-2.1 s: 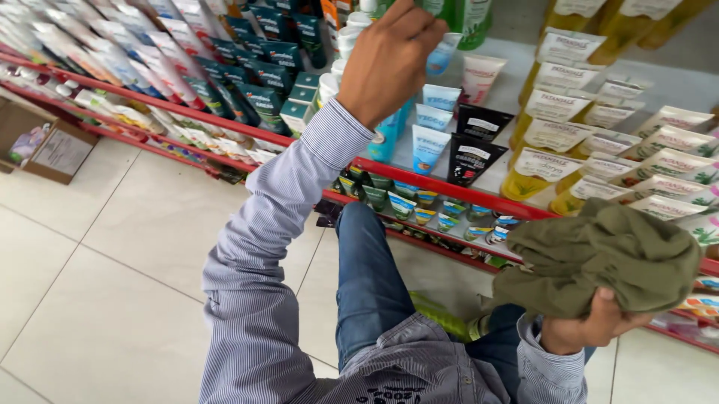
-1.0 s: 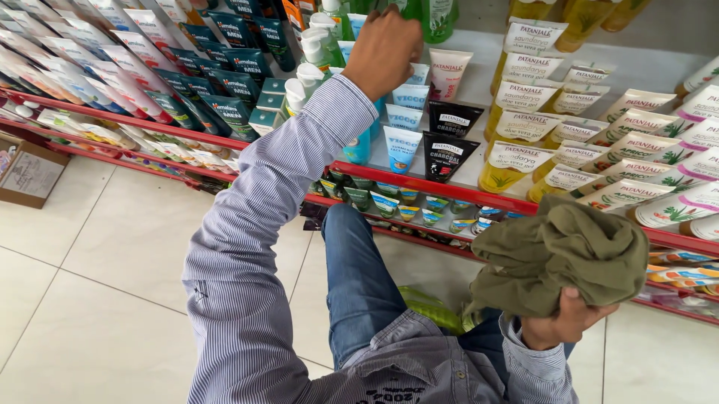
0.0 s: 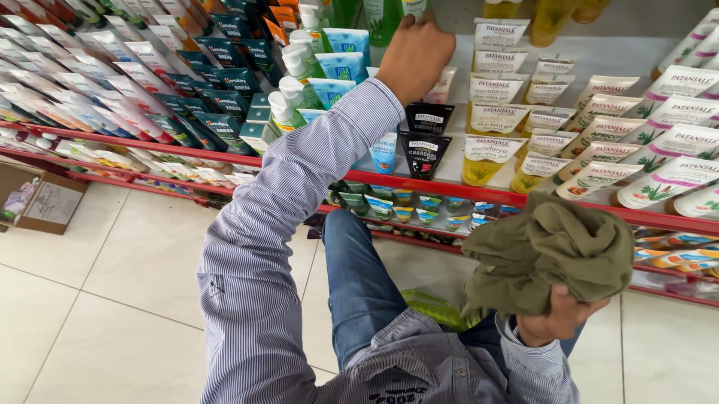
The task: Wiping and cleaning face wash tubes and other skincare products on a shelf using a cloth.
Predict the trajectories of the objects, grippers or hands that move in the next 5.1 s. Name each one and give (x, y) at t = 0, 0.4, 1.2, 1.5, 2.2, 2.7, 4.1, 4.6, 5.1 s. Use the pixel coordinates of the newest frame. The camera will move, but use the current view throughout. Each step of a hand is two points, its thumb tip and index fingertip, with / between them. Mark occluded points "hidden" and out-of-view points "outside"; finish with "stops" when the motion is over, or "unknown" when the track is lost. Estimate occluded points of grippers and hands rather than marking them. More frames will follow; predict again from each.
olive green cloth: (550, 254) (546, 255) (511, 220) (514, 225) (463, 279) (543, 226) (598, 265) (633, 227) (491, 231)
blue Astaberry face wash tube: (311, 116) (311, 116) (311, 116) (368, 133) (458, 237) (480, 220) (507, 218) (506, 231) (505, 216)
left hand: (435, 55)/(435, 55) (435, 76)/(433, 62) (358, 109)/(361, 85) (344, 122)/(356, 109) (456, 191)/(464, 179) (468, 278)/(455, 222) (460, 249)/(463, 232) (459, 261)/(453, 238) (482, 281)/(463, 220)
right hand: (564, 283)/(593, 254) (557, 281)/(600, 251) (520, 238)/(544, 204) (523, 244)/(545, 212) (463, 240)/(479, 194) (492, 233)/(545, 206) (573, 265)/(635, 265) (609, 255)/(644, 223) (538, 246)/(522, 213)

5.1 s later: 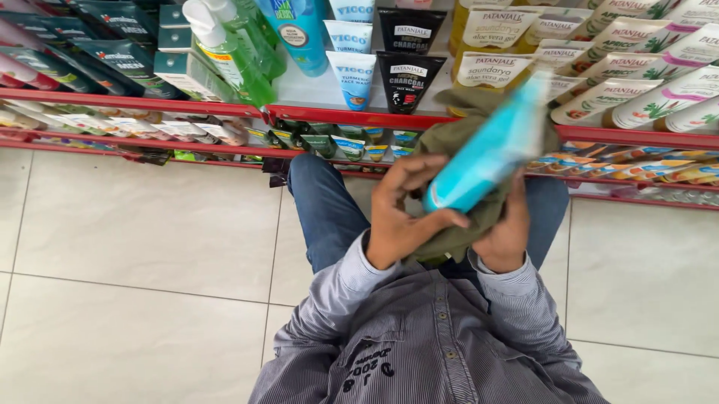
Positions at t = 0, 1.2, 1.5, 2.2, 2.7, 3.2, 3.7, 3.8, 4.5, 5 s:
olive green cloth: (466, 168) (503, 150) (512, 148) (506, 149) (508, 153) (507, 153) (517, 144) (535, 144) (512, 161) (472, 153)
blue Astaberry face wash tube: (489, 148) (298, 70) (308, 54) (297, 49) (284, 60) stops
blue Astaberry face wash tube: (297, 31) (297, 31) (297, 31) (297, 31) (297, 31) outside hidden outside (482, 145) (510, 182)
left hand: (466, 224)/(439, 161) (308, 87)/(283, 55) (309, 85)/(273, 35) (302, 84)/(270, 33) outside outside outside (266, 2)/outside (438, 152)/(447, 138) (423, 132)/(442, 132)
right hand: (516, 177)/(497, 144) (487, 156)/(552, 127) (490, 158)/(558, 130) (484, 156)/(547, 125) (488, 163)/(552, 129) (488, 163)/(552, 130) (489, 170)/(537, 137) (496, 180)/(551, 145) (469, 177)/(484, 139) (546, 150)/(501, 123)

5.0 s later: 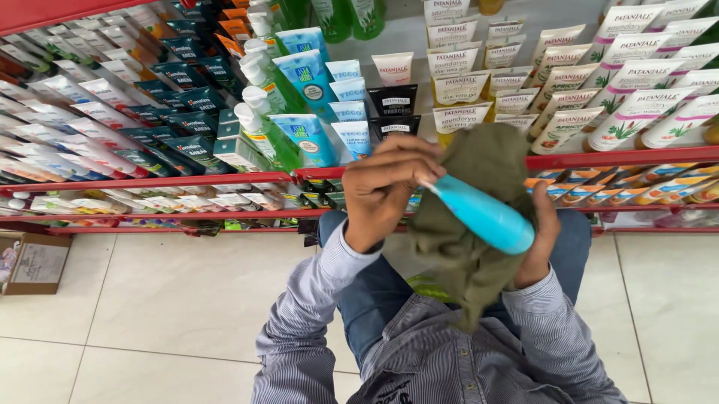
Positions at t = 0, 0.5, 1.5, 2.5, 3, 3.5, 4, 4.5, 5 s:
olive green cloth: (477, 191) (469, 180) (473, 199) (476, 196) (477, 194) (473, 199) (485, 193) (528, 127) (549, 115)
blue Astaberry face wash tube: (483, 213) (449, 224) (276, 81) (301, 96) stops
blue Astaberry face wash tube: (307, 79) (307, 79) (307, 79) (307, 79) (307, 79) (280, 53) (194, 36) (412, 145) (465, 140)
left hand: (418, 177)/(431, 176) (421, 190)/(441, 183) (282, 61)/(287, 50) (314, 77)/(314, 73) (308, 55)/(306, 48) (285, 41)/(286, 35) (223, 32)/(210, 20) (397, 151)/(403, 139) (403, 160)/(403, 147)
right hand: (544, 184)/(503, 163) (493, 230)/(467, 182) (480, 210)/(491, 169) (481, 210)/(497, 165) (484, 209)/(495, 168) (479, 212)/(491, 168) (493, 219)/(510, 172) (480, 190)/(484, 161) (561, 143)/(568, 108)

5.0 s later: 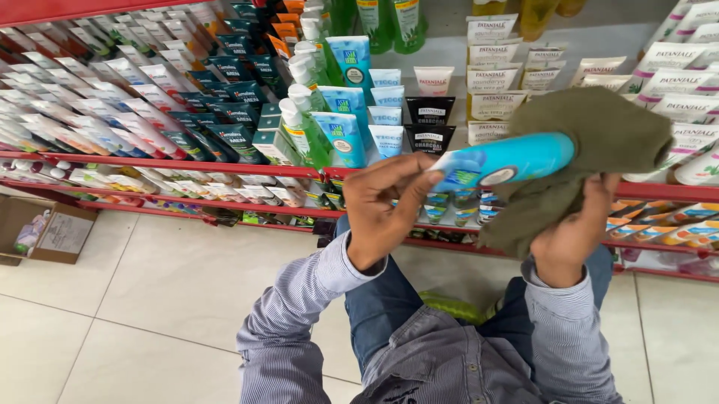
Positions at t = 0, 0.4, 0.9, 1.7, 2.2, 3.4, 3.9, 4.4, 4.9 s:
olive green cloth: (584, 146) (500, 196) (459, 237) (501, 190) (508, 215) (506, 210) (512, 215) (510, 214) (501, 210)
blue Astaberry face wash tube: (503, 162) (486, 208) (461, 230) (361, 110) (302, 65) (338, 82) (346, 69) stops
blue Astaberry face wash tube: (352, 61) (352, 61) (352, 61) (352, 61) (352, 61) (352, 61) (350, 63) (351, 50) (314, 28)
left hand: (434, 176)/(435, 163) (406, 160)/(415, 159) (411, 173)/(434, 170) (354, 104)/(360, 103) (314, 70)/(314, 61) (348, 67)/(350, 68) (352, 58)/(352, 45) (345, 49)/(347, 38) (335, 50)/(332, 40)
right hand: (595, 175)/(605, 140) (550, 193)/(526, 167) (507, 231)/(478, 184) (493, 189)/(529, 157) (503, 215)/(526, 185) (513, 226)/(545, 191) (518, 232)/(549, 193) (518, 231)/(551, 194) (509, 230)/(544, 190)

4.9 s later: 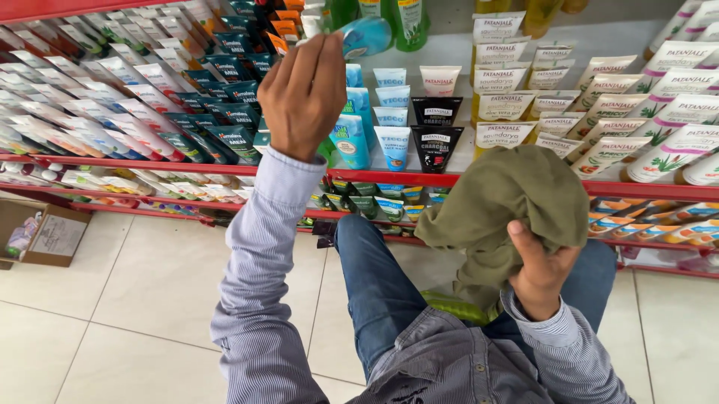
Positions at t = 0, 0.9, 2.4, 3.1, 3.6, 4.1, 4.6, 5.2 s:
olive green cloth: (506, 208) (596, 285) (498, 324) (545, 270) (529, 260) (509, 230) (531, 199) (516, 214)
blue Astaberry face wash tube: (364, 38) (543, 274) (519, 306) (521, 260) (504, 219) (480, 219) (404, 123) (357, 31)
left hand: (335, 43)/(333, 32) (486, 267)/(481, 250) (548, 331)/(594, 279) (531, 304)/(566, 274) (520, 219)/(514, 163) (427, 207)/(427, 184) (345, 149)/(341, 142) (331, 15)/outside
right hand: (513, 228)/(549, 187) (539, 293)/(629, 284) (523, 352)/(522, 278) (542, 298)/(529, 262) (528, 266)/(540, 205) (519, 243)/(531, 192) (523, 189)/(527, 181) (502, 209)/(506, 203)

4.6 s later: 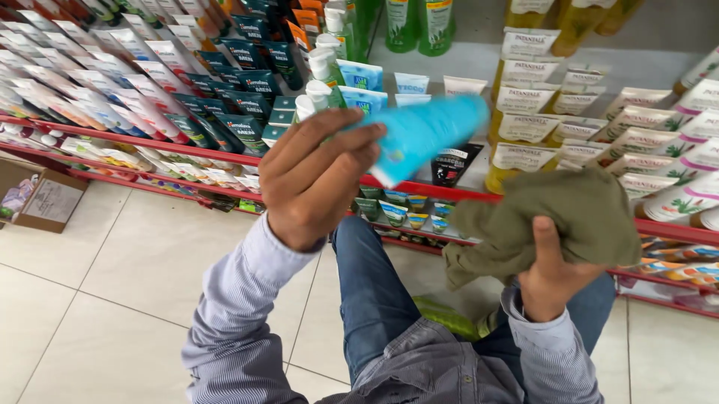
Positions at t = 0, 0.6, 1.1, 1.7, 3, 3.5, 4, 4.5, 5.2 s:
olive green cloth: (545, 222) (527, 235) (517, 231) (526, 228) (520, 239) (573, 201) (576, 258) (479, 328) (460, 302)
blue Astaberry face wash tube: (421, 132) (382, 36) (371, 45) (378, 53) (378, 53) (378, 53) hidden hidden hidden
lime green plastic stool: (452, 320) (452, 320) (452, 320) (452, 320) (452, 320) (452, 320) (452, 320) (449, 262) (416, 262)
left hand: (367, 155)/(365, 148) (360, 19)/(363, 3) (353, 24)/(355, 15) (357, 32)/(361, 27) (473, 252)/(480, 229) (527, 204)/(522, 198) (502, 243)/(506, 232) (423, 283)/(413, 257) (383, 255)/(361, 230)
right hand: (538, 211)/(542, 204) (514, 229)/(517, 223) (499, 226)/(498, 220) (508, 226)/(518, 214) (495, 257)/(502, 247) (535, 241)/(559, 214) (555, 277)/(569, 253) (488, 320)/(495, 322) (453, 296)/(460, 285)

